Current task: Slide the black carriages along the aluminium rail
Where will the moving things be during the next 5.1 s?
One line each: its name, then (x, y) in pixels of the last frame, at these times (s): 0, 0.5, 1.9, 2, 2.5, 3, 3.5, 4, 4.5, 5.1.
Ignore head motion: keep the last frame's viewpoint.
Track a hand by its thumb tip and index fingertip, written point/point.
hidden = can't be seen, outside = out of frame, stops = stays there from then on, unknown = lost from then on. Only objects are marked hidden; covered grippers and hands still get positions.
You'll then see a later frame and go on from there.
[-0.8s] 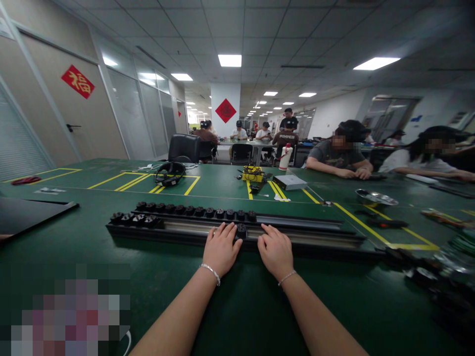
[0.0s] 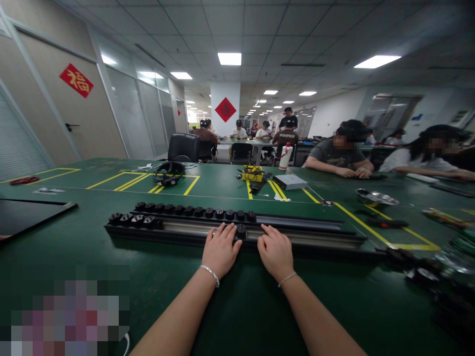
right hand: (261, 238)/(259, 244) (262, 239)/(259, 244) (262, 239)/(259, 242) (262, 239)/(258, 240) (254, 238)/(251, 228) (253, 240)/(249, 231) (251, 242)/(249, 231) stops

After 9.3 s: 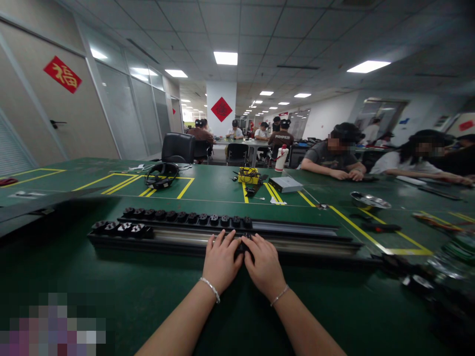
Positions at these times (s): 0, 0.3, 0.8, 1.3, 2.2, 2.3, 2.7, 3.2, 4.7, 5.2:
left hand: (241, 254)/(242, 241) (241, 254)/(242, 241) (242, 255)/(243, 241) (240, 258)/(244, 241) (243, 261)/(248, 245) (243, 261)/(248, 245) (245, 261)/(248, 245) (244, 261)/(249, 246) (242, 261)/(245, 250) (242, 260)/(245, 251)
right hand: (250, 253)/(243, 239) (250, 253)/(243, 239) (250, 252)/(244, 239) (251, 252)/(246, 239) (252, 252)/(246, 239) (252, 253)/(246, 239) (253, 252)/(247, 239) (254, 250)/(247, 239) (260, 252)/(249, 240) (258, 252)/(249, 240)

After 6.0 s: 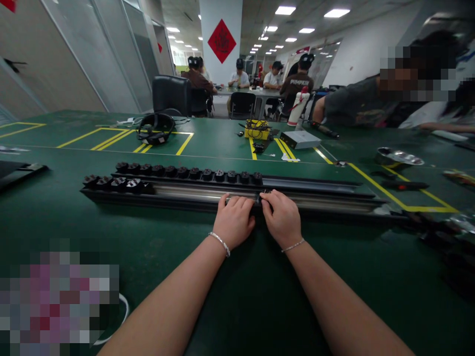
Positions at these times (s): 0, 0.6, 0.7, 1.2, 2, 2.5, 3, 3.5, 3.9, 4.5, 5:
left hand: (253, 216)/(255, 207) (252, 216)/(255, 206) (252, 216)/(255, 206) (252, 216)/(254, 206) (252, 216)/(255, 205) (252, 217)/(255, 206) (252, 215)/(255, 205) (252, 217)/(255, 206) (252, 216)/(255, 205) (252, 216)/(255, 206) (249, 212)/(252, 193)
right hand: (265, 201)/(260, 195) (266, 199)/(262, 197) (266, 200)/(262, 197) (266, 200)/(261, 191) (266, 201)/(261, 192) (267, 200)/(261, 192) (266, 200)/(267, 189) stops

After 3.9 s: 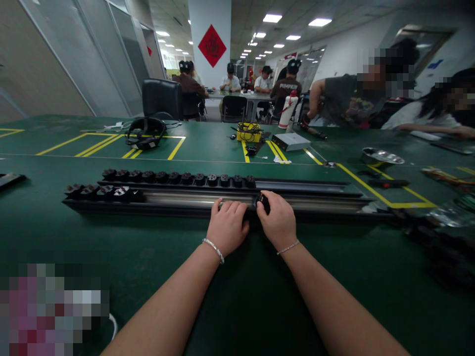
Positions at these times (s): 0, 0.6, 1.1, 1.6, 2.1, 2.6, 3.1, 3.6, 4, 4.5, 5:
left hand: (246, 221)/(249, 209) (246, 220)/(249, 210) (243, 217)/(246, 198) (242, 217)/(245, 202) (242, 217)/(245, 203) unknown

